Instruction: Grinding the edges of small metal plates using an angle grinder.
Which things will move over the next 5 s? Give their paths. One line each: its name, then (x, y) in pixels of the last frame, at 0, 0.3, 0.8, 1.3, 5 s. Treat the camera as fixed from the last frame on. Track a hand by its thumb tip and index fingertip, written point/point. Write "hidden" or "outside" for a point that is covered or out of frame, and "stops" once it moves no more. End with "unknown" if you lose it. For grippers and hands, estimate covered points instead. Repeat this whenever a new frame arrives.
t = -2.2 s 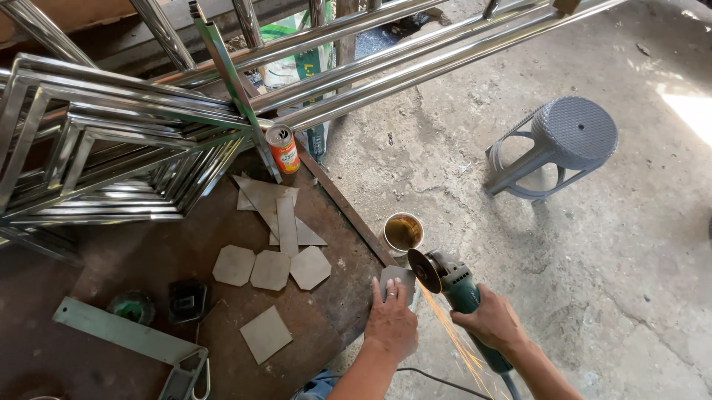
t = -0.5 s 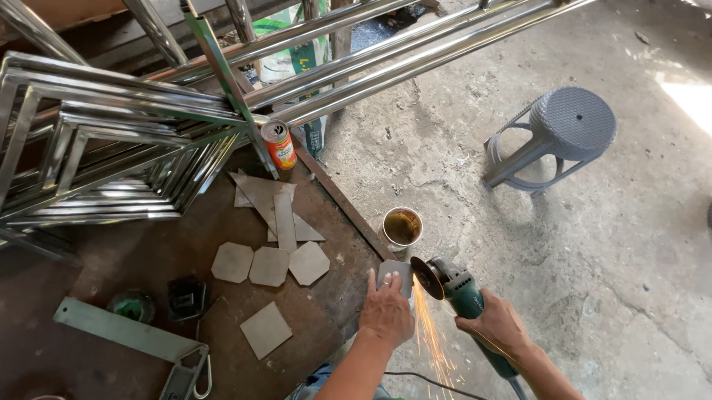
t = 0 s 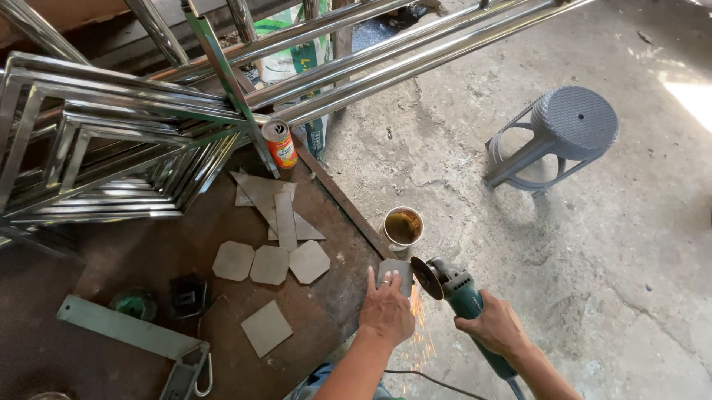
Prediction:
green angle grinder: (464, 299) (465, 300) (490, 322) (483, 331) hidden
left hand: (408, 311)/(396, 289) (409, 314)/(399, 297) (404, 308)/(396, 276) (401, 303)/(405, 257) unknown
right hand: (459, 323)/(474, 309) (460, 325)/(472, 310) (482, 343)/(492, 340) (475, 352)/(485, 349) (374, 272)/(373, 274)

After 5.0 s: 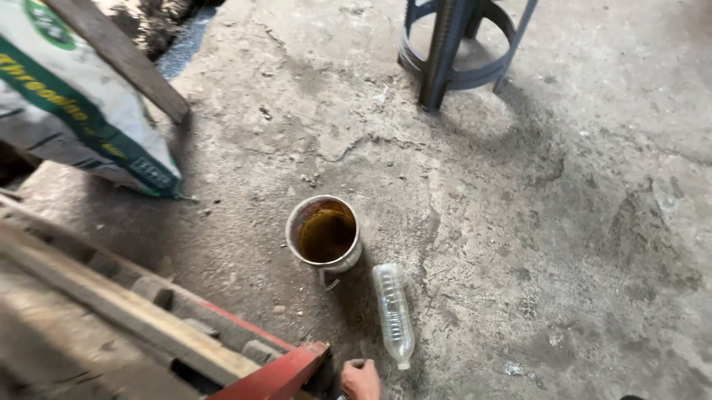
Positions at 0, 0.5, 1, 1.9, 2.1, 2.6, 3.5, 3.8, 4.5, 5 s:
green angle grinder: hidden hidden (563, 309) (443, 331) (449, 332) (458, 353) (426, 359) (429, 355) (406, 359) (382, 365)

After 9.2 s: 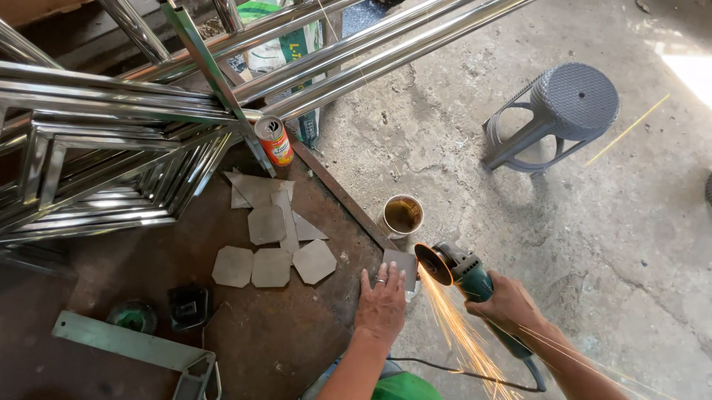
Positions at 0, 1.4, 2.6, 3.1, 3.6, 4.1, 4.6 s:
green angle grinder: (474, 281) (474, 285) (471, 286) (470, 288) (496, 304) (491, 294) (480, 287)
square metal plate: (398, 271) (399, 269) (398, 268) (400, 272) (405, 273) (409, 282) (401, 277)
right hand: (471, 310)/(477, 292) (472, 312)/(481, 295) (474, 312)/(481, 296) (472, 312)/(480, 298) (491, 329)/(501, 319) (485, 319)/(493, 306) (476, 310)/(485, 298)

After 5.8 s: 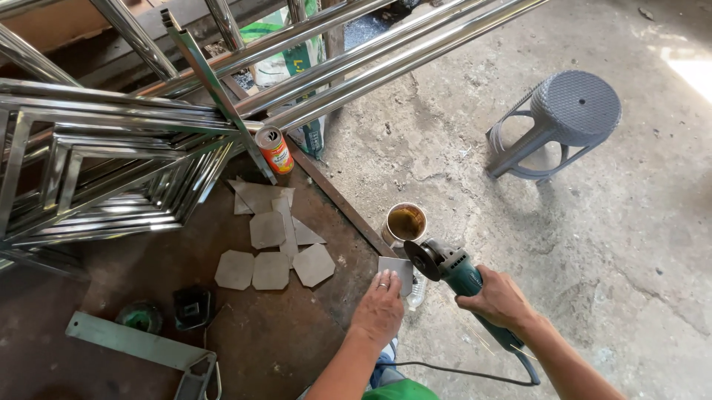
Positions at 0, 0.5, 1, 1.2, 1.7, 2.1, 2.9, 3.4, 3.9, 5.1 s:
green angle grinder: (463, 278) (468, 283) (463, 277) (466, 281) (468, 284) (471, 288) (469, 288) (467, 290) (493, 307) (459, 274)
left hand: (396, 299)/(396, 281) (396, 298)/(397, 280) (398, 300)/(397, 278) (398, 300)/(398, 279) (398, 297)/(399, 280) (398, 300)/(400, 281) (400, 300)/(399, 279) (399, 302)/(399, 280) (410, 290)/(390, 253) (391, 304)/(389, 277)
right hand: (462, 302)/(469, 286) (466, 310)/(473, 294) (462, 304)/(470, 288) (463, 306)/(471, 292) (466, 309)/(474, 297) (468, 313)/(475, 294) (468, 307)/(475, 290) (470, 312)/(477, 298) (486, 328)/(497, 320) (456, 296)/(463, 282)

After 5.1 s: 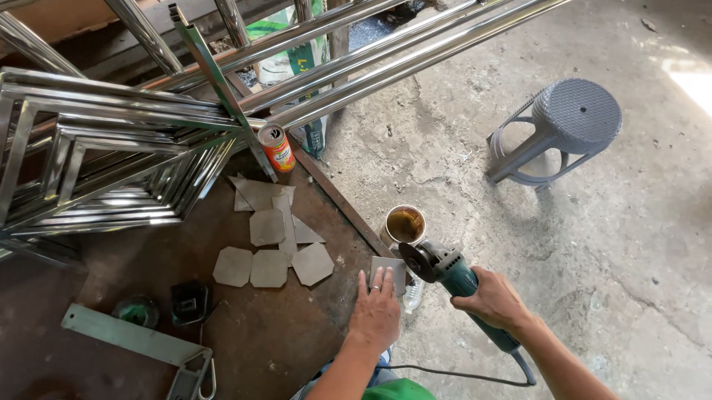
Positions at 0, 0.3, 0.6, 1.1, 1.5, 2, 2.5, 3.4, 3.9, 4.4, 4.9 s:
green angle grinder: (459, 280) (459, 280) (461, 280) (462, 281) (461, 280) (461, 279) (465, 280) (470, 287) (473, 293) (470, 290) (485, 302)
left hand: (391, 308)/(389, 281) (394, 307)/(391, 282) (395, 311)/(394, 276) (396, 311)/(396, 277) (397, 311)/(396, 275) (396, 310)/(395, 277) (407, 308)/(399, 275) (410, 308)/(404, 278) (412, 306)/(404, 276) (408, 309)/(401, 278) (417, 294)/(389, 260)
right hand: (456, 302)/(463, 288) (457, 304)/(464, 288) (457, 304)/(465, 288) (456, 305)/(466, 290) (457, 304)/(465, 288) (458, 304)/(465, 286) (462, 312)/(468, 294) (466, 312)/(476, 294) (471, 316)/(480, 298) (470, 314)/(478, 297) (479, 323)/(490, 313)

